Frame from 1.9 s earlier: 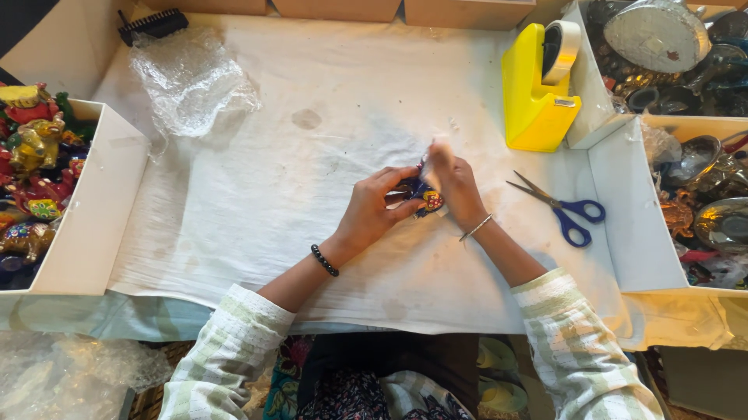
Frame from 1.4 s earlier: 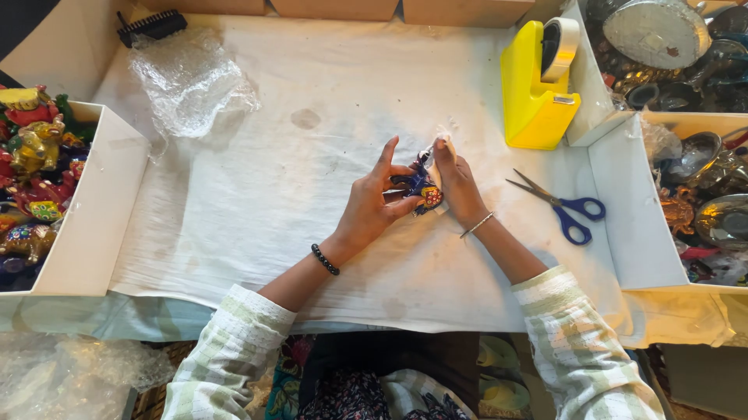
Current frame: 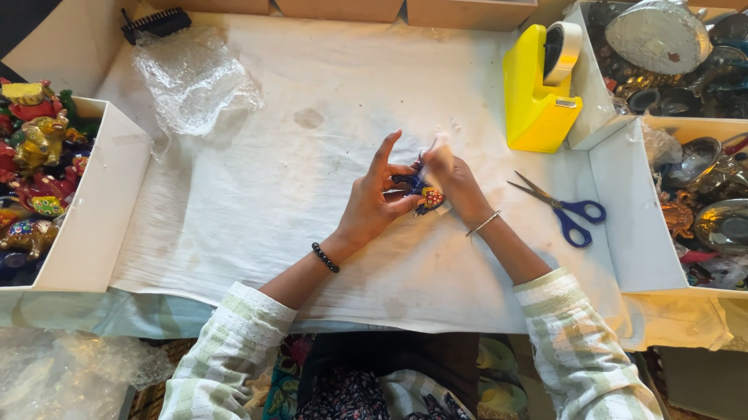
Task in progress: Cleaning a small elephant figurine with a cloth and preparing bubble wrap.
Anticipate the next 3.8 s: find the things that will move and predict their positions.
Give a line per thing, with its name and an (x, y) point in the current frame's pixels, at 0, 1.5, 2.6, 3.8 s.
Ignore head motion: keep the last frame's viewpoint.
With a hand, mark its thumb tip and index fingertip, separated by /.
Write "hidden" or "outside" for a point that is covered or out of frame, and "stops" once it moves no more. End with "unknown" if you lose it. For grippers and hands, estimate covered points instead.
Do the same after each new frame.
small blue painted elephant figurine: (425, 192) (429, 184) (400, 166) (469, 149)
small whitish cleaning cloth: (439, 157) (455, 151) (514, 124) (533, 188)
clear bubble wrap sheet: (195, 85) (195, 85) (195, 85) (277, 95)
left hand: (419, 200)/(395, 130) (414, 193)/(405, 142) (393, 165)/(385, 127) (329, 145)/(325, 132)
right hand: (431, 151)/(417, 162) (448, 144)/(433, 166) (474, 151)/(521, 137) (448, 148)/(462, 126)

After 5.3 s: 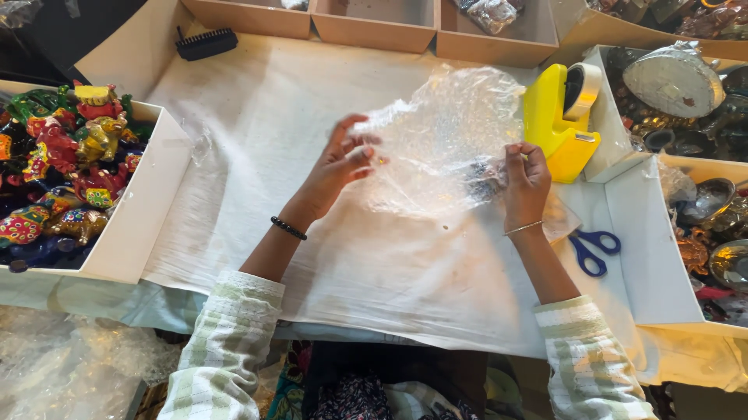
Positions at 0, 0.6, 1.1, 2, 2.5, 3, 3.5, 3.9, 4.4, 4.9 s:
clear bubble wrap sheet: (438, 146) (414, 154) (382, 162) (385, 164) (370, 159) (348, 184) stops
blue-handled scissors: (582, 241) (582, 241) (582, 241) (582, 241) (578, 240) (590, 279) (559, 307) (461, 258) (453, 242) (452, 226)
left hand: (368, 148)/(359, 117) (371, 169)/(359, 113) (402, 213)/(401, 201) (382, 244)/(385, 238) (411, 241)/(421, 199) (385, 213)/(369, 215) (415, 221)/(423, 189) stops
right hand: (513, 147)/(511, 151) (476, 172)/(498, 128) (443, 198)/(436, 182) (451, 194)/(446, 191) (586, 244)/(582, 224) (596, 304)/(618, 271) (580, 331)/(557, 307) (470, 268)/(459, 280) (458, 258)/(451, 263) (463, 235)/(453, 246)

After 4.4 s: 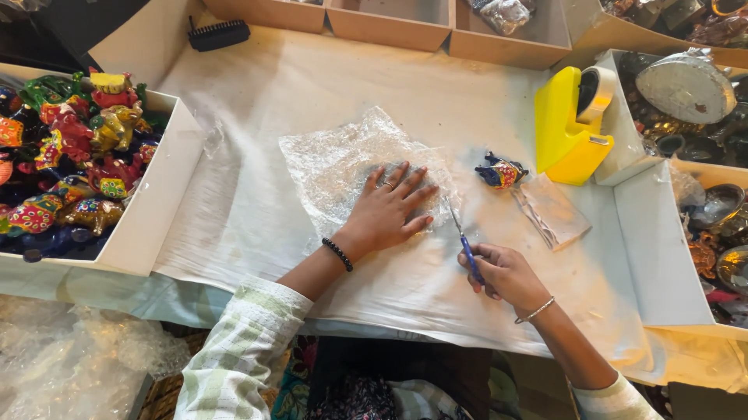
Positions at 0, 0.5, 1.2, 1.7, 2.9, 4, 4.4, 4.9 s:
blue-handled scissors: (465, 243) (466, 227) (464, 219) (459, 214) (447, 186) (479, 178) (483, 208) (487, 208)
right hand: (469, 258)/(460, 263) (474, 236)/(463, 246) (471, 226)/(462, 239) (469, 225)/(456, 231) (453, 191)/(452, 208) (485, 193)/(479, 199) (484, 230)/(499, 214) (496, 234)/(504, 212)

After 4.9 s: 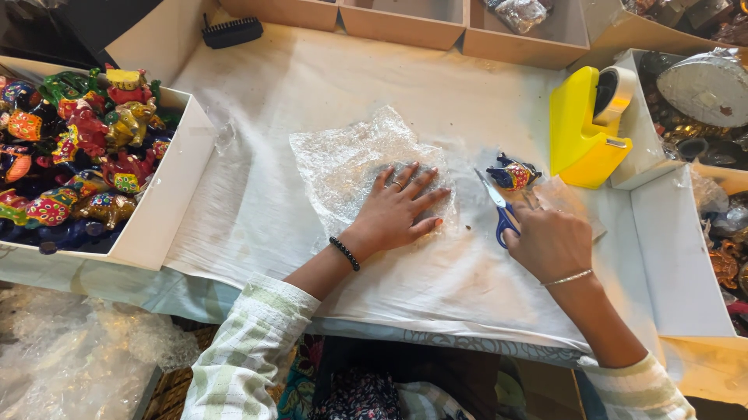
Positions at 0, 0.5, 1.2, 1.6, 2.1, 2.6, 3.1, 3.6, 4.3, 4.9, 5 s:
clear bubble wrap sheet: (368, 175) (366, 177) (365, 176) (368, 174) (365, 172) (346, 144) (341, 149) (377, 149) (399, 154) stops
blue-handled scissors: (500, 205) (746, 206) (720, 226) (740, 232) (651, 240) (556, 249) (456, 259) (445, 145) (385, 165) stops
small bubble wrap scrap: (482, 166) outside (709, 196) (722, 192) (717, 203) hidden hidden hidden hidden hidden hidden
left hand: (438, 221)/(447, 188) (436, 223)/(446, 189) (434, 223)/(444, 190) (436, 222)/(446, 188) (434, 218)/(442, 185) (413, 111)/(414, 97) (416, 178)/(395, 149) (395, 151)/(398, 140) (343, 157)/(292, 115) (335, 155)/(322, 130) (332, 148)/(326, 134)
right hand: (509, 232)/(517, 210) (729, 242)/outside (733, 249)/(736, 220) outside unknown

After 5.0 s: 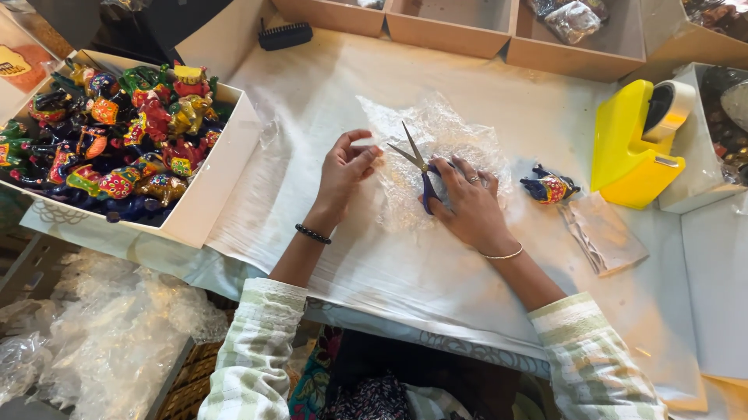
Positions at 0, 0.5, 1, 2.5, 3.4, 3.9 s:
clear bubble wrap sheet: (436, 159) (433, 160) (433, 160) (453, 159) (440, 156) (439, 158)
blue-handled scissors: (424, 169) (423, 168) (427, 168) (486, 267) (472, 203) (424, 171)
left hand: (375, 149)/(370, 135) (360, 147)/(361, 147) (378, 160)/(376, 157) (405, 233)/(402, 198) (379, 187)/(370, 174) (399, 174)/(380, 150)
right hand: (425, 200)/(435, 162) (425, 201)/(435, 161) (429, 202)/(436, 159) (501, 272)/(478, 287) (465, 234)/(454, 223) (425, 202)/(432, 161)

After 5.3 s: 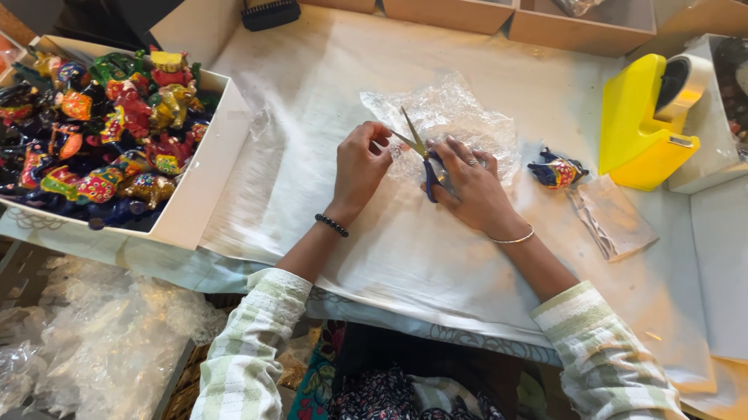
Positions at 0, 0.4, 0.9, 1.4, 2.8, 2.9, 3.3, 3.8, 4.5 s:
clear bubble wrap sheet: (444, 134) (443, 134) (441, 137) (435, 135) (446, 148) stops
blue-handled scissors: (425, 155) (424, 157) (431, 158) (434, 151) (476, 158) (469, 184) (436, 255) (409, 238) (410, 232)
left hand: (402, 143)/(388, 135) (391, 145)/(389, 135) (377, 148)/(374, 140) (342, 116)/(340, 114) (399, 216)/(400, 174) (392, 230)/(398, 194) (393, 224)/(396, 183) (387, 211)/(385, 206) (387, 212)/(386, 207)
right hand: (428, 189)/(433, 144) (429, 190)/(431, 145) (428, 189)/(443, 146) (434, 190)/(445, 143) (478, 184)/(458, 177) (487, 206)/(458, 212) (448, 259)/(435, 285) (412, 244)/(406, 269) (416, 236)/(411, 262)

